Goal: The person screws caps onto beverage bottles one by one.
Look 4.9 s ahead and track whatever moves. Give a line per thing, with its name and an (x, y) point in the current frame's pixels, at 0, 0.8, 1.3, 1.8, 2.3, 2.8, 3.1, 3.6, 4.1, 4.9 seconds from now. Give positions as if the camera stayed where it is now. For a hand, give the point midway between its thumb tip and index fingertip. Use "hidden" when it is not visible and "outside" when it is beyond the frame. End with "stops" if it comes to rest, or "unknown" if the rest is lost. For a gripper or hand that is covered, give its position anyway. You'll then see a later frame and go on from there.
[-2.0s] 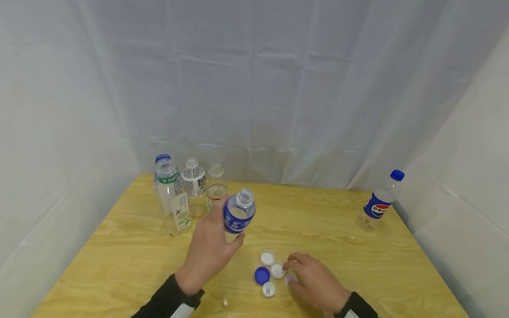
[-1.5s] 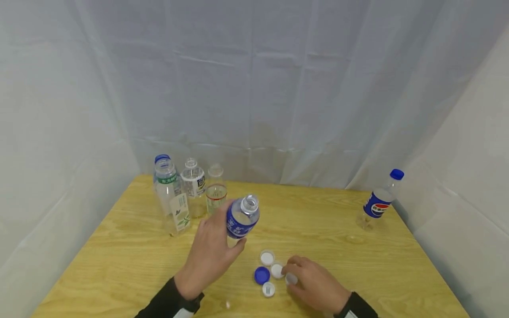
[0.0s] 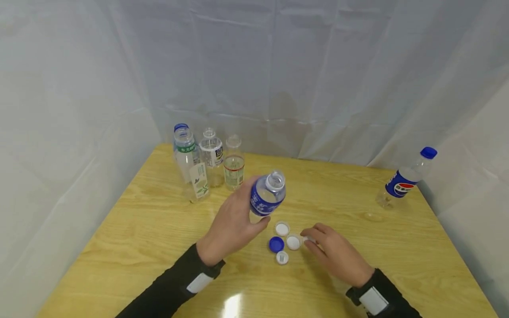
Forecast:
blue-label Pocari Sweat bottle: (265, 200) (269, 211) (275, 219) (275, 220) (277, 222) (278, 225) (276, 226) (277, 226) (276, 226) (279, 230)
white cap with blue logo: (308, 240) (313, 225) (320, 216) (327, 213) (319, 217) (316, 220) (313, 221) (314, 221) (312, 223) (316, 225)
left hand: (258, 197) (262, 207) (269, 214) (272, 216) (275, 218) (274, 221) (273, 221) (272, 222) (272, 222) (275, 226)
right hand: (295, 237) (300, 223) (309, 219) (315, 209) (305, 214) (302, 218) (302, 223) (302, 217) (300, 221) (302, 224)

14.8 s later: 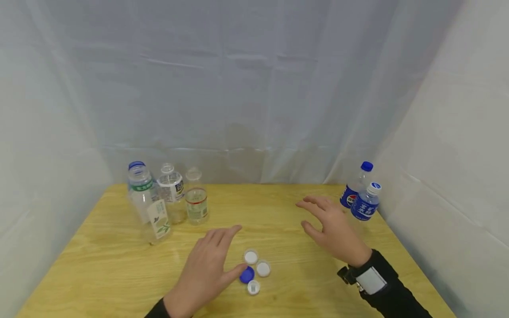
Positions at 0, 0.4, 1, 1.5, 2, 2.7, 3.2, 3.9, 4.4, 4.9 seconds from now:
left hand: (239, 242) (239, 242) (237, 243) (223, 234) (197, 220) (191, 211) (156, 199) (143, 194) (142, 195) (143, 198)
right hand: (291, 211) (269, 227) (255, 242) (251, 249) (252, 254) (254, 260) stops

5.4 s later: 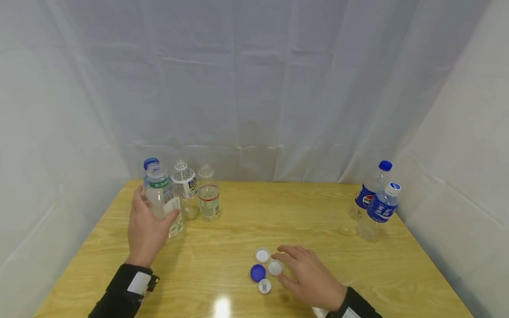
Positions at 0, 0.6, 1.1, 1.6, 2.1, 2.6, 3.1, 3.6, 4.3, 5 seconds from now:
clear bottle with green neck band: (165, 203) (183, 209) (197, 212) (209, 221) (219, 227) (223, 230) (225, 232) (225, 232) (228, 238) (233, 244)
translucent white cap: (275, 268) (275, 268) (275, 268) (275, 268) (275, 268) (275, 268) (275, 269) (278, 269) (282, 260) (296, 234)
left hand: (157, 197) (177, 205) (189, 209) (205, 216) (215, 221) (219, 226) (220, 228) (219, 228) (226, 233) (233, 240)
right hand: (267, 262) (269, 262) (268, 261) (266, 259) (266, 259) (264, 262) (265, 265) (268, 269) (269, 256) (287, 230)

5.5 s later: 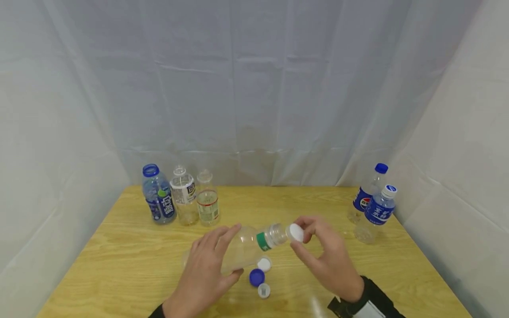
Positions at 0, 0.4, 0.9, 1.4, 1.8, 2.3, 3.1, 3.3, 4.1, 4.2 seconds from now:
clear bottle with green neck band: (235, 249) (236, 251) (236, 253) (234, 257) (234, 258) (235, 261) (239, 259) stops
translucent white cap: (295, 233) (288, 237) (285, 242) (284, 247) (283, 248) (286, 252) (289, 249) stops
left hand: (236, 246) (237, 247) (239, 249) (239, 252) (239, 253) (243, 255) (245, 254) stops
right hand: (290, 239) (279, 234) (275, 238) (273, 246) (271, 244) (278, 245) (277, 245) (279, 246) (276, 242) (276, 243)

